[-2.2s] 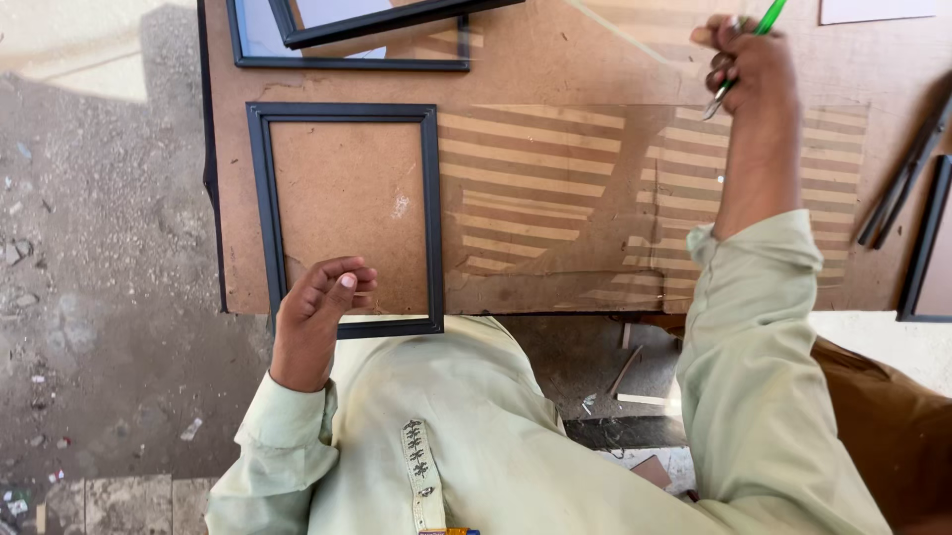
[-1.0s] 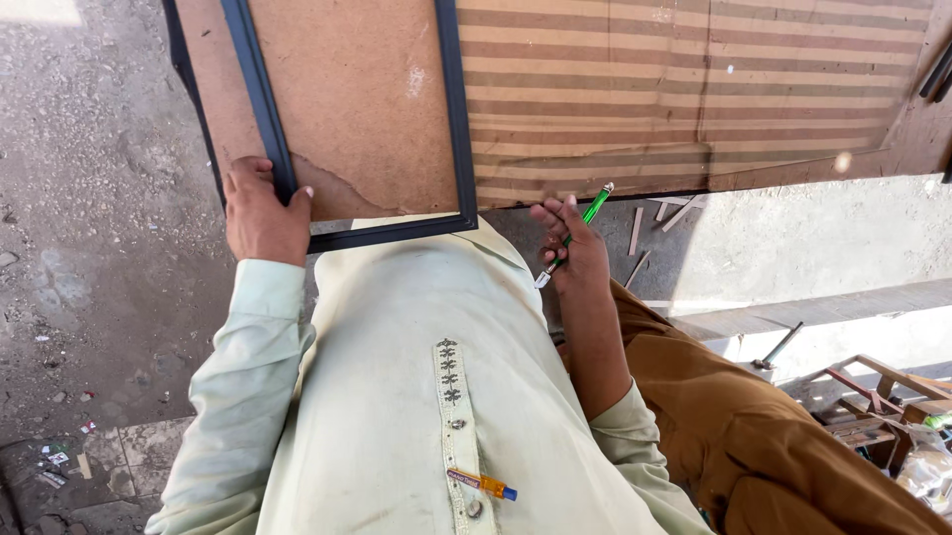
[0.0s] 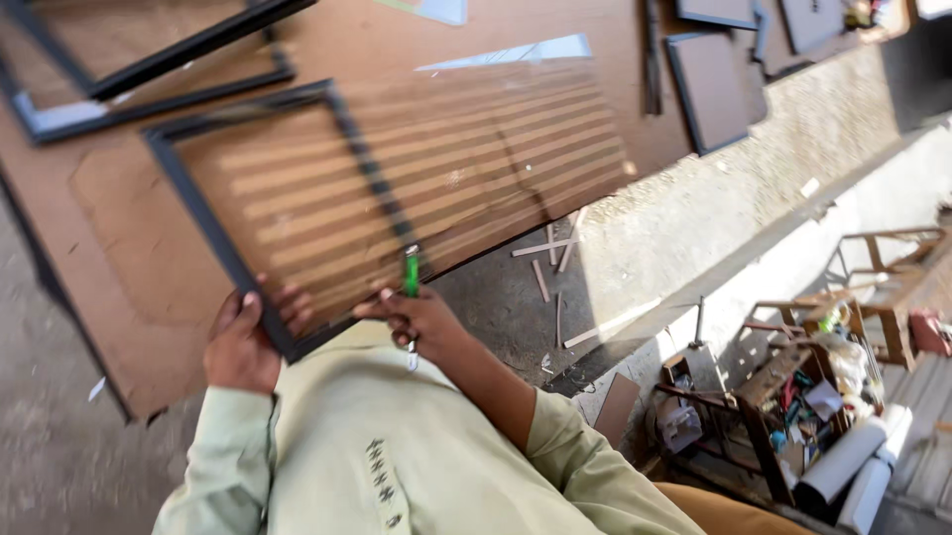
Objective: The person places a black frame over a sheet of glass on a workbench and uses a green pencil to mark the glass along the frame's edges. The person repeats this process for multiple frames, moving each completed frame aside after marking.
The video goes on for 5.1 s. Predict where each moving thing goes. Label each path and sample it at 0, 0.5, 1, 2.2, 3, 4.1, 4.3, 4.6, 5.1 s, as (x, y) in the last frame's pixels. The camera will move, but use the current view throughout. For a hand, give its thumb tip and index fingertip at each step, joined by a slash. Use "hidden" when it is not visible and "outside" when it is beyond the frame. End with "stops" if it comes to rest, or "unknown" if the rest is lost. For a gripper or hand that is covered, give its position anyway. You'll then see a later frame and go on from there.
black picture frame: (286, 215) (294, 218) (291, 225) (292, 239) (297, 237) (312, 229) (304, 229) (305, 225) (304, 218)
green pen-shaped glass cutter: (412, 302) (469, 284) (472, 271) (454, 280) (460, 280) (472, 273) (472, 273) (471, 270) (479, 266)
long clear glass sheet: (409, 193) (400, 188) (404, 194) (391, 203) (397, 200) (408, 194) (403, 193) (404, 188) (405, 183)
left hand: (250, 295)/(263, 278) (248, 291)/(263, 278) (264, 296)/(260, 281) (247, 297)/(253, 296) (254, 298)/(260, 289) (271, 281)/(281, 282) (268, 282)/(275, 281) (264, 280)/(271, 278) (272, 273)/(278, 274)
right hand: (384, 293)/(380, 293) (456, 259)/(442, 277) (464, 245)/(453, 243) (440, 263)/(434, 255) (446, 260)/(439, 255) (460, 250)/(447, 253) stops

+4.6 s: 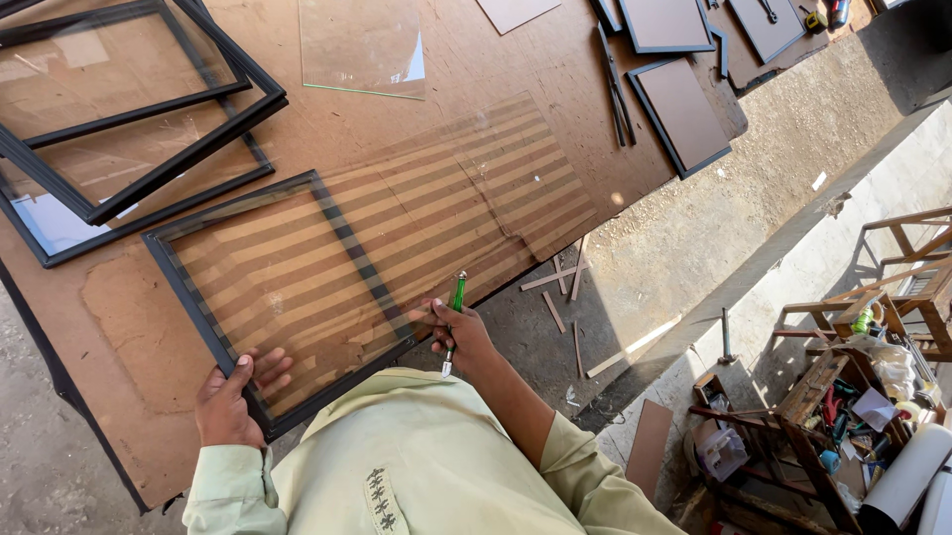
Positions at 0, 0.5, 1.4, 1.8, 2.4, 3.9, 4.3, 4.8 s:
black picture frame: (286, 297) (284, 290) (297, 296) (297, 296) (309, 293) (320, 277) stops
green pen-shaped glass cutter: (454, 321) (459, 316) (467, 317) (470, 314) (484, 306) (393, 171) (384, 169) (381, 162)
long clear glass sheet: (387, 245) (388, 238) (414, 239) (411, 234) (414, 232) (409, 219) (394, 217) (388, 219)
left hand: (245, 359)/(253, 355) (252, 351)/(258, 351) (253, 351)/(260, 350) (256, 350)/(263, 349) (267, 347)/(274, 346) (283, 338)/(288, 337) (279, 334)/(285, 336) (274, 331)/(281, 329)
right hand: (439, 301)/(427, 305) (442, 299)/(430, 303) (449, 299)/(442, 301) (451, 296)/(444, 302) (460, 308)/(460, 323) (354, 162)/(370, 174) (351, 159)/(352, 175) (348, 155)/(357, 168)

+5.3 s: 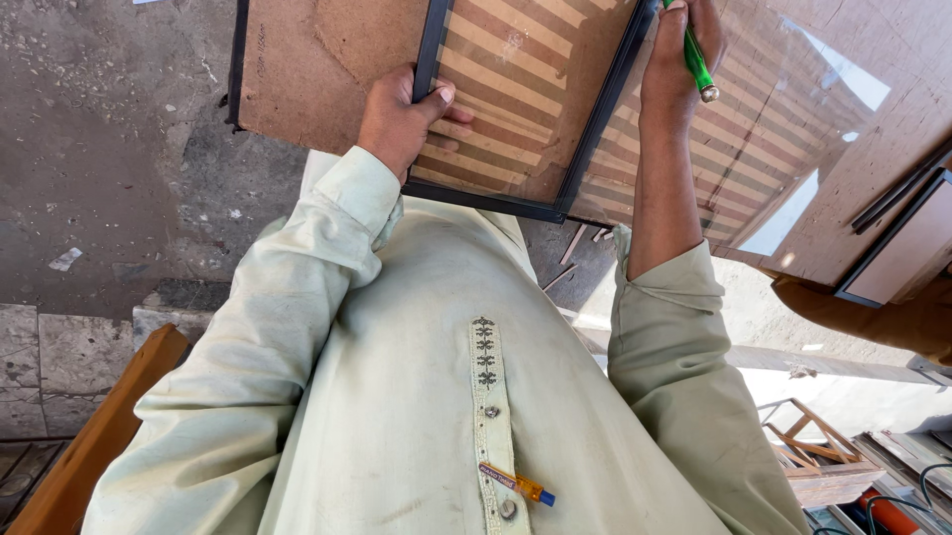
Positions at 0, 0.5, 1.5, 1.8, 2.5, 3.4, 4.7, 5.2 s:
black picture frame: (528, 77) (521, 88) (512, 99) (514, 100) (503, 116) (501, 105) (491, 92) (493, 82)
green pen-shaped glass cutter: (690, 49) (661, 86) (619, 172) (605, 197) (577, 251) (586, 274) (598, 243) (595, 211)
long clear glass sheet: (647, 104) (636, 113) (634, 120) (635, 121) (622, 137) (634, 142) (718, 170) (718, 170)
cut clear glass pane: hidden hidden hidden hidden hidden hidden (523, 120) (567, 150)
left hand: (449, 83)/(452, 89) (446, 87)/(448, 93) (443, 87)/(445, 93) (442, 88)/(445, 94) (436, 92)/(442, 86) (434, 94)/(438, 93) (406, 103)/(409, 101) (407, 120)/(411, 105)
right hand: (684, 4)/(662, 16) (657, 54)/(643, 37) (615, 147)/(607, 119) (602, 168)/(594, 144) (570, 225)/(571, 198) (589, 247)/(576, 232) (587, 216)/(563, 226) (558, 200)/(554, 184)

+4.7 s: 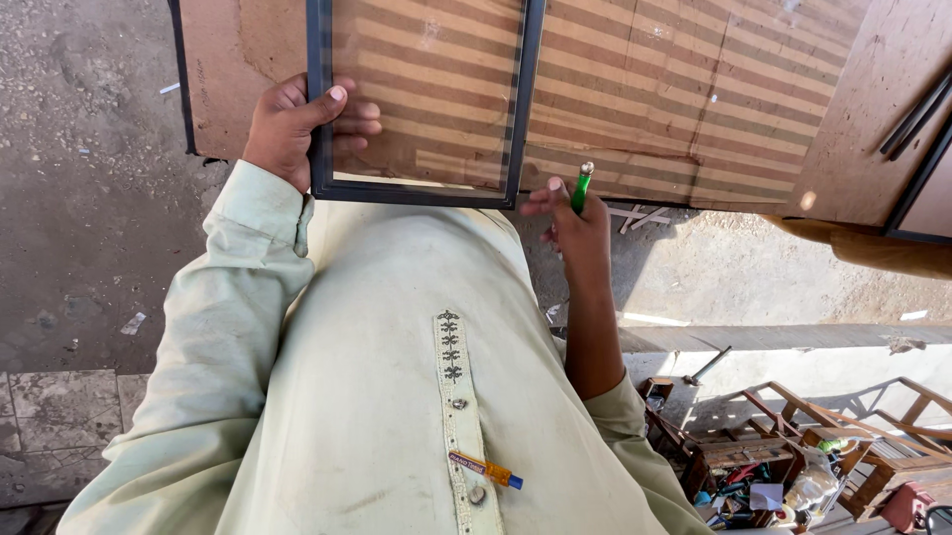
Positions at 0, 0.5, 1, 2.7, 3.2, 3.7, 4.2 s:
black picture frame: (424, 67) (424, 57) (423, 55) (436, 63) (437, 69) (458, 56) (501, 59)
green pen-shaped glass cutter: (576, 205) (560, 169) (763, 78) hidden hidden (615, 217) (522, 217)
long clear glass sheet: (684, 82) (684, 82) (684, 82) (684, 82) (684, 82) (685, 101) (580, 78)
cut clear glass pane: (427, 67) (429, 59) outside outside outside outside hidden
left hand: (341, 91)/(347, 92) (346, 109)/(351, 96) (322, 98)/(340, 97) (336, 69)/(355, 79) (338, 74)/(357, 84) (360, 103)/(379, 106) (395, 91)/(424, 101)
right hand: (555, 177)/(538, 196) (518, 164)/(512, 150) (730, 58)/(730, 45) unknown

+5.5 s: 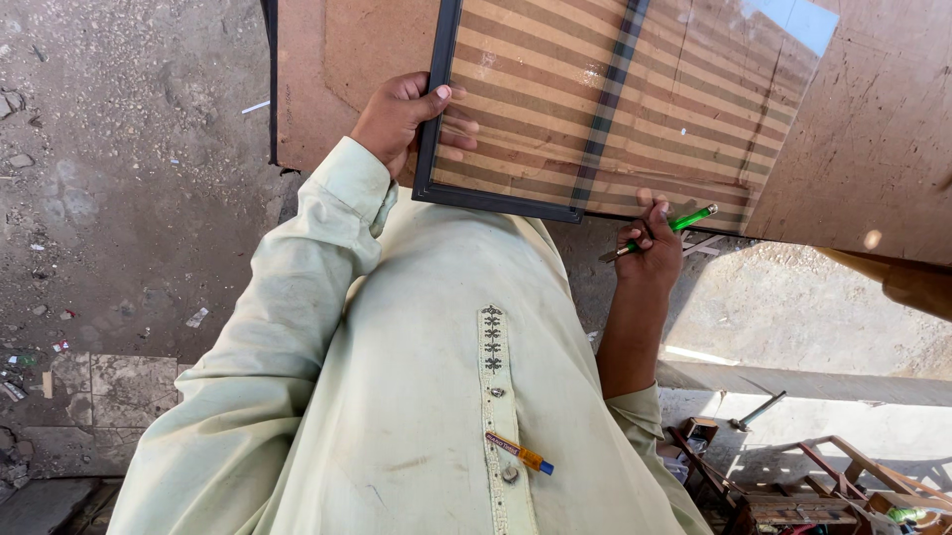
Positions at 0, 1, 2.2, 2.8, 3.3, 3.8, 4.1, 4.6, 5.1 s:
black picture frame: (528, 82) (521, 85) (524, 89) (534, 76) (535, 70) (534, 72) (530, 82) (529, 97) (524, 111)
green pen-shaped glass cutter: (662, 232) (658, 235) (681, 152) (692, 20) outside (699, 19) (691, 34) (667, 81) (644, 127)
long clear glass sheet: (625, 97) (624, 99) (617, 92) (607, 67) (595, 45) (593, 50) (592, 66) (596, 86) (589, 104)
left hand: (445, 87)/(457, 92) (445, 90)/(452, 97) (455, 88)/(459, 92) (463, 86)/(467, 89) (463, 82)/(467, 82) (464, 79)/(469, 79) (464, 82)/(467, 85) (464, 85)/(467, 90) (459, 90)/(464, 95)
right hand: (666, 204)/(662, 201) (662, 208)/(657, 206) (661, 122)/(645, 114) outside outside unknown

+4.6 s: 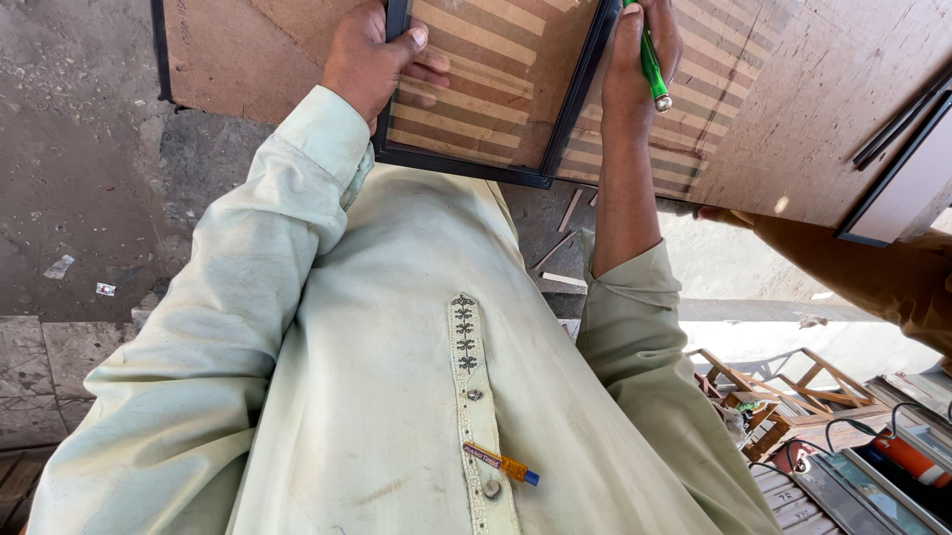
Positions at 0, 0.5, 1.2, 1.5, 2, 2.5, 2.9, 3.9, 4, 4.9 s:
black picture frame: (498, 52) (492, 69) (486, 79) (482, 81) (479, 82) (478, 77) (485, 72) (492, 43) (492, 46) (446, 5)
green pen-shaped glass cutter: (646, 52) (617, 102) (586, 173) (573, 203) (556, 239) (606, 267) (581, 227) (593, 217) (597, 212) (692, 143)
long clear glass sheet: (588, 62) (576, 80) (571, 96) (568, 98) (563, 101) (565, 102) (574, 96) (693, 99) (689, 100) (778, 131)
cut clear glass pane: hidden hidden hidden hidden hidden hidden hidden (494, 44) (495, 47) (450, 6)
left hand: (421, 27)/(423, 32) (416, 32)/(421, 40) (410, 38)/(421, 39) (409, 39)/(420, 39) (405, 43)/(416, 42) (404, 38)/(411, 38) (411, 44)/(412, 47) (412, 84)/(412, 33) (413, 109)/(411, 43) (332, 90)/(324, 72)
right hand: (637, 11)/(623, 7) (613, 72)/(606, 42) (579, 147)/(577, 115) (564, 178)/(567, 145) (548, 213)/(551, 186) (592, 243)/(601, 216) (601, 198)/(577, 181) (609, 188)/(603, 167) (613, 183)/(606, 162) (674, 127)/(652, 139)

